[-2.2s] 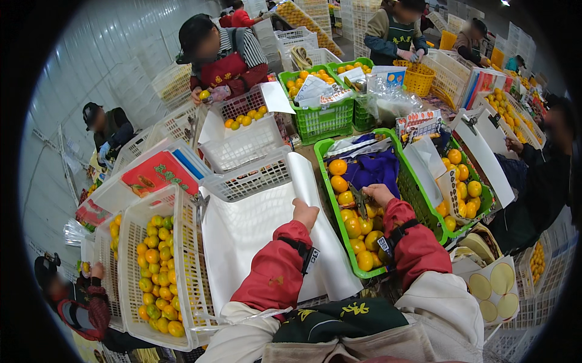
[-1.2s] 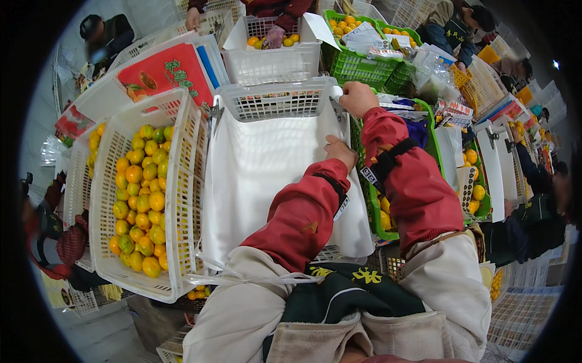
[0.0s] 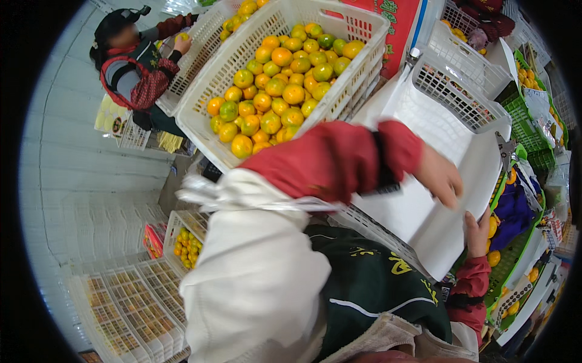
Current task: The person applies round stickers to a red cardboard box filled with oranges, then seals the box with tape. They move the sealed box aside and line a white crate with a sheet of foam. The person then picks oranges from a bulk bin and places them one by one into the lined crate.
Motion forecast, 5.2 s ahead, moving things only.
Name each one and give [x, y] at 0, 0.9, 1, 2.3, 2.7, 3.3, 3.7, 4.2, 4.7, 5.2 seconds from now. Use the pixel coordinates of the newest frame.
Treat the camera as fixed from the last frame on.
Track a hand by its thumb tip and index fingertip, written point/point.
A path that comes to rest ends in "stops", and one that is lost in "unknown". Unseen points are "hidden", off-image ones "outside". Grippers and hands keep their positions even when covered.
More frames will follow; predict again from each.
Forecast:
white foam sheet: [432, 168] [413, 149] stops
orange: hidden [270, 44] [257, 46] [361, 197] [361, 194] stops
orange: hidden hidden hidden hidden [280, 35] [351, 86] [409, 157] [383, 198] [381, 208] [386, 203]
left hand: [448, 202]/[451, 186] [292, 64]/[286, 34] [296, 72]/[284, 33] [277, 50]/[272, 43] [269, 27]/[275, 33] [336, 66]/[350, 101] [270, 91]/[289, 94] [257, 88]/[270, 85] [297, 133]/[300, 124] [246, 79]/[245, 70]
right hand: [469, 215]/[480, 200] [373, 178]/[376, 153] [330, 126]/[337, 104] [355, 206]/[353, 192] [357, 205]/[351, 185] [350, 106]/[358, 74] [408, 170]/[412, 156] [388, 217]/[389, 200] [391, 227]/[390, 211] [416, 192]/[421, 170]

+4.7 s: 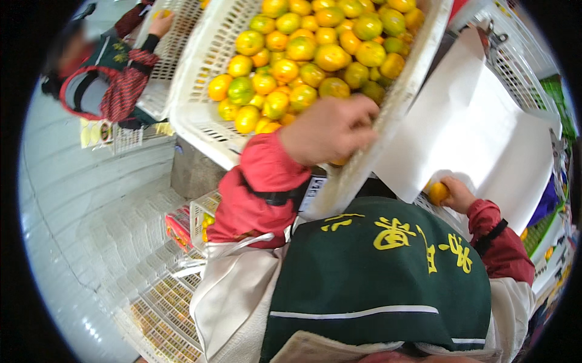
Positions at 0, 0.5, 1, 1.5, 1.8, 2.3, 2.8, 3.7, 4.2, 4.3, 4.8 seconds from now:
yellow-green orange: hidden hidden [296, 33] [529, 189] [496, 181] [457, 207] stops
green orange: hidden hidden hidden hidden hidden hidden hidden [241, 91] [323, 59] [362, 73] [253, 47]
left hand: [368, 131]/[367, 114] [251, 41]/[247, 29] [275, 25]/[296, 19] [468, 143]/[472, 90] [424, 108]/[427, 66] [421, 111]/[430, 80] [430, 128]/[444, 96] [241, 95]/[242, 73] [328, 79]/[334, 33] [356, 88]/[365, 38] [264, 149]/[277, 125]
right hand: [441, 204]/[439, 186] [469, 172]/[473, 148] [481, 179]/[483, 160] [468, 146]/[463, 97] [479, 181]/[484, 160] [453, 214]/[453, 197] [450, 197]/[448, 177] [471, 169]/[472, 149] [474, 156]/[475, 124] [452, 149]/[456, 101] [464, 153]/[463, 134]

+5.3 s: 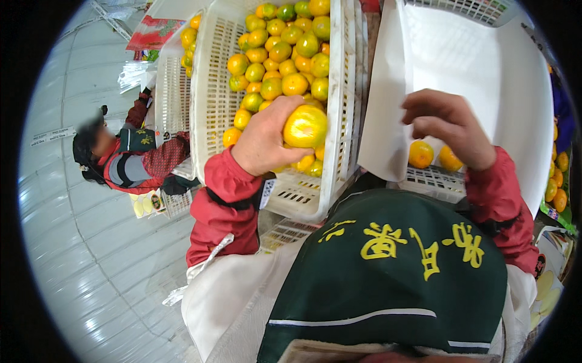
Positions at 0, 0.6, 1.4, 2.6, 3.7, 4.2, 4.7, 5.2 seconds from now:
orange: [306, 127] [441, 128] [429, 138] [435, 134] stops
orange: hidden hidden [307, 162] [464, 134] [466, 140] stops
orange: hidden hidden hidden [294, 121] [350, 86] [481, 118] [490, 146] [489, 149]
left hand: [306, 148]/[304, 105] [287, 124]/[281, 103] [297, 168]/[308, 148] [296, 131]/[295, 98] [369, 113]/[365, 52] [249, 104]/[239, 82] [271, 103]/[262, 89] [330, 140]/[325, 108]
right hand: [417, 121]/[404, 107] [446, 137]/[433, 111] [442, 147]/[427, 127] [463, 146]/[460, 123] [449, 76]/[422, 70] [483, 128]/[477, 106] [499, 158]/[496, 141] [489, 123]/[485, 99]

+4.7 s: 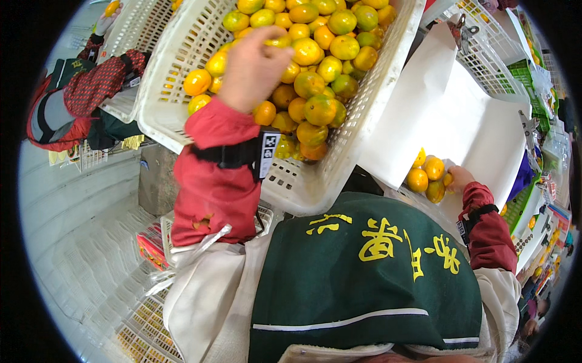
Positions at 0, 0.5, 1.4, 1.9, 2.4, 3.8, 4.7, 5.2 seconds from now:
yellow-green orange: hidden hidden [444, 122] [426, 145] hidden hidden [431, 145] [431, 145]
orange: hidden hidden [340, 20] [347, 27] [431, 118] hidden [423, 134] [423, 134]
orange: hidden hidden hidden hidden hidden [317, 69] [449, 155] [447, 159]
left hand: [292, 57]/[286, 37] [317, 125]/[321, 90] [287, 19]/outside [295, 22]/[332, 7] [420, 142]/[457, 83] [320, 83]/[317, 65] [309, 138]/[324, 127] [318, 125]/[332, 112]
right hand: [449, 190]/[449, 175] [454, 161]/[456, 141] [440, 118]/[441, 105] [429, 148]/[427, 134] [467, 122]/[442, 88] [409, 129]/[409, 114] [449, 165]/[448, 143] [448, 163]/[446, 137]

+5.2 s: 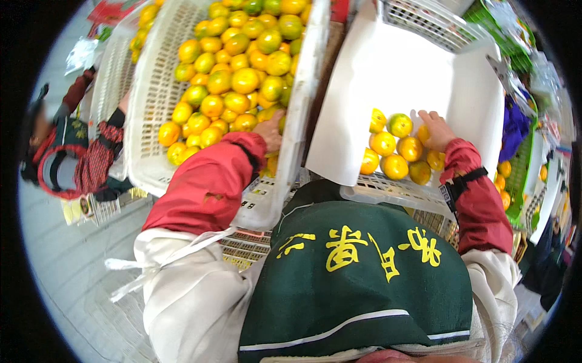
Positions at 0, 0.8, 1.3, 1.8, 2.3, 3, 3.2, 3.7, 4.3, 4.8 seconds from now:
yellow orange: hidden [387, 55] [389, 94] [391, 103] stops
orange: hidden [225, 95] [225, 87] [284, 106] [424, 92] [415, 114] stops
yellow-green orange: hidden hidden hidden hidden hidden hidden hidden [295, 29] [326, 23] [392, 70]
yellow-green orange: hidden hidden hidden hidden hidden hidden hidden hidden [295, 50] [218, 108]
left hand: [285, 140]/[295, 124] [205, 71]/[230, 43] [188, 82]/[237, 65] [286, 131]/[291, 72] [272, 94]/[258, 57] [302, 116]/[297, 86] [307, 124]/[305, 94] [296, 45]/[297, 18] [310, 53]/outside [187, 89]/[220, 70]
right hand: [429, 138]/[419, 113] [387, 62]/[375, 31] [383, 101]/[388, 84] [407, 71]/[391, 58] [420, 90]/[418, 76] [418, 114]/[413, 101] [420, 113]/[415, 96] [429, 128]/[429, 113] [371, 75]/[374, 17] [385, 70]/[388, 59]

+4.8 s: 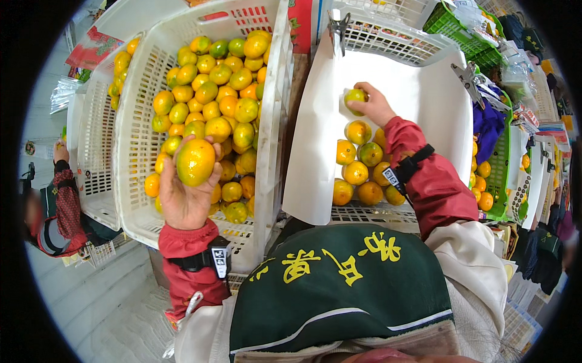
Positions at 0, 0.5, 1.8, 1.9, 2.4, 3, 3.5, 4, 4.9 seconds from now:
yellow-green orange: [356, 100] [350, 105] [348, 111] stops
yellow-green orange: [195, 162] [220, 141] [372, 110] [374, 111] [380, 110] [372, 117] stops
yellow-green orange: hidden hidden hidden hidden hidden [181, 140] [179, 147] [243, 121] [401, 132]
left hand: [164, 156]/[191, 132] [198, 153]/[219, 129] [270, 173]/[260, 133] [285, 184]/[281, 147] [285, 200]/[284, 170] [190, 143]/[174, 135] [182, 154]/[172, 143] [234, 142]/[221, 103] [196, 163]/[212, 114]
right hand: [350, 100]/[353, 87] [343, 112]/[343, 90] [376, 109]/[370, 99] [378, 110]/[370, 101] [393, 111]/[389, 99] [418, 121]/[413, 113] [422, 127]/[417, 119] [321, 143]/[296, 103] [408, 138]/[400, 121]

